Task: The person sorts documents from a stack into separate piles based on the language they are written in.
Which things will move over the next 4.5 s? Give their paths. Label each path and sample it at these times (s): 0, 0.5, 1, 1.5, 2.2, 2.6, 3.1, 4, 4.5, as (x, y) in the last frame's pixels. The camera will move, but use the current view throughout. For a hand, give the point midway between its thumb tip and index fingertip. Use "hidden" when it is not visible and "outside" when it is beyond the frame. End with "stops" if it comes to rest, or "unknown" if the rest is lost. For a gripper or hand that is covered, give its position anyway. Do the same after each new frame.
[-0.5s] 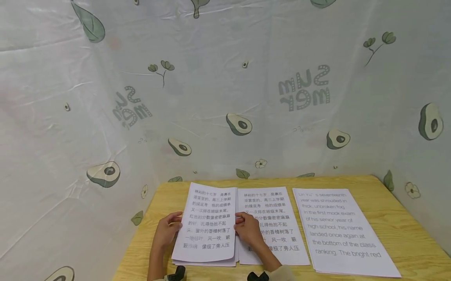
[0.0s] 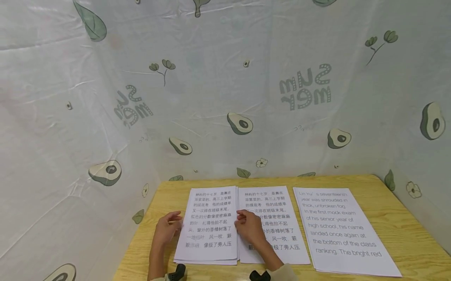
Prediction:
left hand: (185, 217) (198, 213) (229, 214) (243, 212) (246, 213) (245, 214) (245, 217) (250, 215) (243, 210)
right hand: (241, 217) (258, 215) (283, 213) (299, 212) (300, 216) (300, 216) (299, 218) (297, 214) (299, 211)

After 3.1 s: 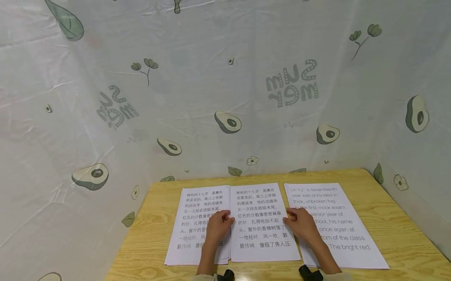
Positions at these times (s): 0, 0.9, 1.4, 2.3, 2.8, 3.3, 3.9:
white sheet with Chinese text: (262, 220) (264, 220) (261, 214) (251, 218) (232, 221) (216, 222) (204, 223)
left hand: (237, 216) (242, 213) (235, 209) (226, 213) (210, 217) (194, 218) (184, 217)
right hand: (290, 215) (288, 211) (290, 208) (280, 211) (263, 215) (247, 216) (236, 217)

